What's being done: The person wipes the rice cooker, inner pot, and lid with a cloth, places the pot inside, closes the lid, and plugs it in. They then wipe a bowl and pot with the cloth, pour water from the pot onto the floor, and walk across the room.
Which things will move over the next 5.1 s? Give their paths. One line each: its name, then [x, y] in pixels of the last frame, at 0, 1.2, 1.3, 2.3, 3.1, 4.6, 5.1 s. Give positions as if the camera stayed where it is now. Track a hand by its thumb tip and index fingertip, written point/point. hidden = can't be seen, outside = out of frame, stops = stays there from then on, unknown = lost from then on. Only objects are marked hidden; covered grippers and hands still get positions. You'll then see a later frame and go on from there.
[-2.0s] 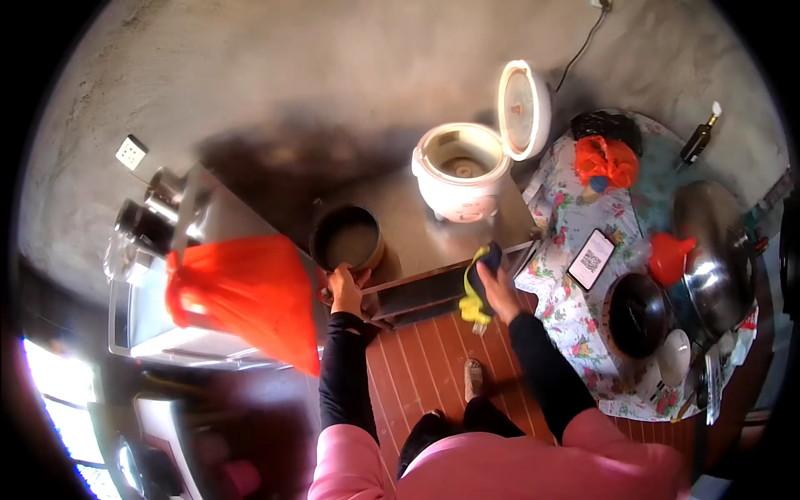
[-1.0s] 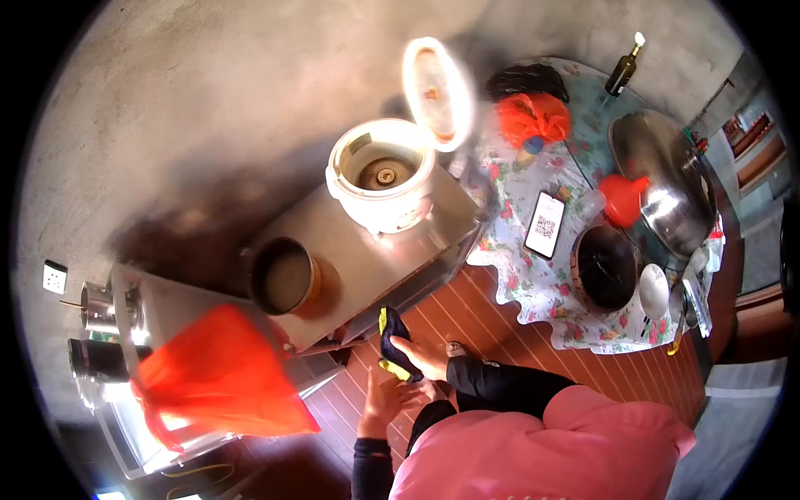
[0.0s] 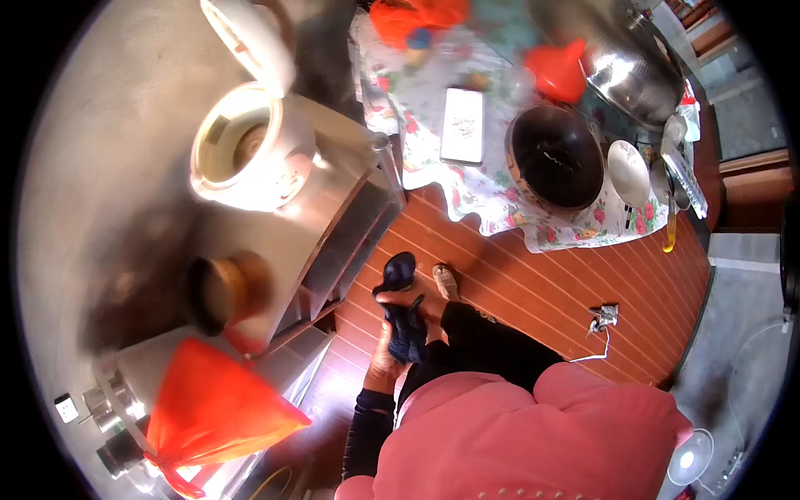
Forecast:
yellow and dark cloth: [401, 309] [414, 302] [418, 304] [416, 289] [414, 300] hidden [396, 304]
left hand: [384, 322]/[413, 317] [396, 292]/[417, 298] [427, 296]/[429, 299] [394, 283]/[430, 285] [444, 309]/[423, 316] [445, 311]/[444, 310] [386, 299]/[380, 307]
right hand: [385, 300]/[379, 288] [395, 280]/[398, 279] [394, 292]/[398, 291] [410, 279]/[402, 278] [401, 299]/[406, 292] [409, 328]/[401, 328] [400, 272]/[399, 247]

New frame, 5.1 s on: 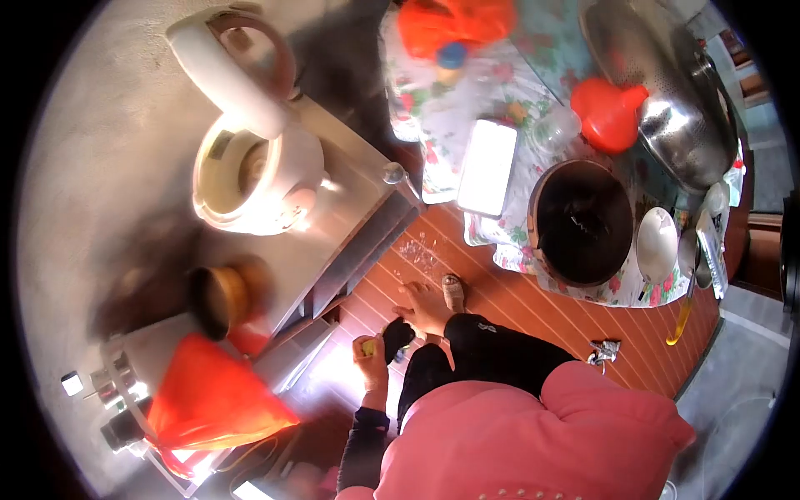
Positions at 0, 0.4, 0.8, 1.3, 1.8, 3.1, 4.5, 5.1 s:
yellow and dark cloth: [389, 341] [397, 284] [291, 239] [265, 196] [282, 303] [339, 326] hidden [347, 271]
rice cooker inner pot: [218, 301] [218, 301] [218, 301] [223, 303] [254, 378] [228, 364] [242, 339] [236, 297]
left hand: [380, 335]/[373, 340] [393, 344]/[384, 334] [242, 336]/[241, 335] [228, 335]/[217, 329] [261, 411]/[257, 399] [236, 399]/[235, 385] [237, 371]/[234, 361] [236, 330]/[228, 321]
right hand: [397, 309]/[401, 283] [375, 330]/[374, 298] [267, 285]/[244, 264] [226, 237]/[223, 229] [237, 322]/[230, 323] [243, 335]/[237, 330] [258, 331]/[256, 353] [261, 290]/[261, 291]

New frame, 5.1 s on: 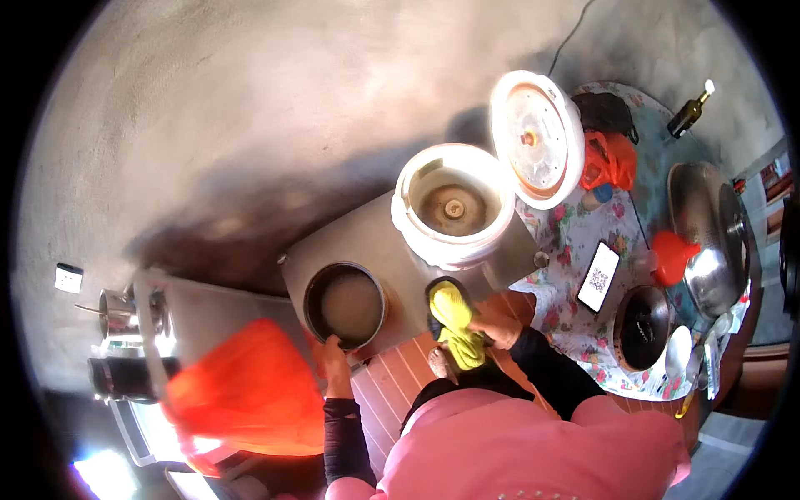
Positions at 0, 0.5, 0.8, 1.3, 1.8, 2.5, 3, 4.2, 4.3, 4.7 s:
yellow and dark cloth: [455, 322] [458, 344] [451, 339] [451, 339] [469, 358] [507, 397] [510, 341] [521, 303] [523, 299] [485, 235]
left hand: [330, 337]/[321, 325] [393, 335]/[356, 318] [402, 376]/[385, 360] [458, 420]/[452, 409] unknown
right hand: [461, 313]/[442, 314] [450, 281]/[441, 295] [473, 324]/[472, 336] [470, 354]/[473, 354] unknown

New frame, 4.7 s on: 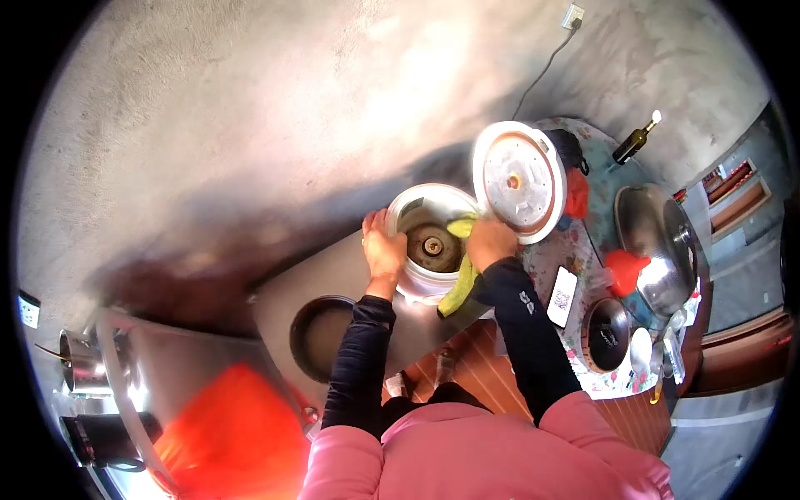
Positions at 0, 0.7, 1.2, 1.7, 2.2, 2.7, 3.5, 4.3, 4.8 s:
yellow and dark cloth: [462, 269] [442, 298] [495, 232] [435, 304] [464, 257] [487, 269] [471, 212] [474, 219] [448, 199]
right hand: [478, 233]/[482, 230] [442, 311]/[452, 309] [495, 235]/[504, 231] [436, 295]/[438, 292] [471, 281]/[466, 262] [496, 259]/[487, 241] [487, 217]/[488, 216] [470, 184]/[476, 181] [431, 187]/[435, 188]

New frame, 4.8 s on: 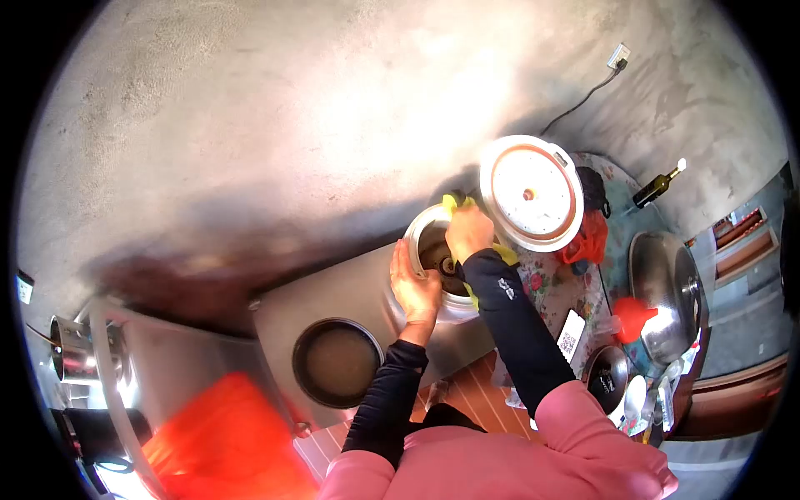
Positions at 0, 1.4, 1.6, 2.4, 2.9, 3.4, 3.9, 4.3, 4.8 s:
yellow and dark cloth: [471, 231] [503, 252] [458, 253] [480, 259] [491, 277] [543, 311] [502, 220] [506, 219] [551, 280]
white rice cooker with hinged lid: [448, 261] [452, 260] [451, 265] [451, 262] [454, 263] [474, 270] [448, 262] [453, 256] [457, 255]
left hand: [424, 271]/[403, 241] [424, 271]/[384, 243] [428, 267]/[384, 244] [426, 271]/[402, 245] [425, 271]/[409, 245] [541, 327]/[529, 279] [494, 185]/[471, 173] [510, 222]/[504, 216] [555, 266]/[559, 246]
right hand: [458, 219]/[462, 221] [499, 231]/[492, 230] [441, 227]/[447, 230] [483, 214]/[485, 215] [506, 264]/[510, 265] [551, 317]/[544, 307] [552, 159]/[540, 150] [540, 176]/[528, 167] [545, 182]/[534, 173]

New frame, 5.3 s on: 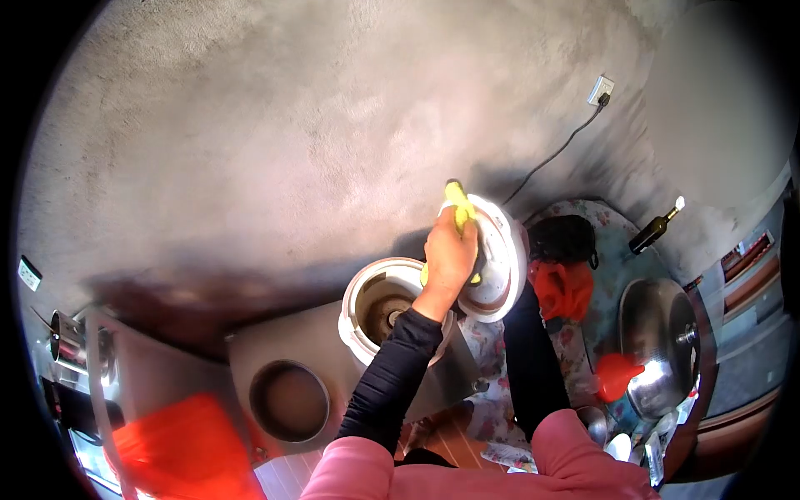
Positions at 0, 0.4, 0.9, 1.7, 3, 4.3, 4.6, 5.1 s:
yellow and dark cloth: [461, 219] [467, 305] [432, 243] [443, 291] [412, 405] [462, 417] [360, 363] [467, 362]
left hand: [471, 222]/[460, 212] [496, 313]/[491, 298] [424, 225]/[407, 210] [455, 274]/[439, 261] [398, 393]/[403, 380] [365, 304]/[351, 285] stops
right hand: [497, 227]/[488, 217] [504, 239]/[495, 230] [505, 247]/[497, 237] [501, 240]/[493, 232] [542, 279]/[528, 274] [456, 418]/[459, 399] [367, 380]/[367, 351] [462, 359]/[474, 343]

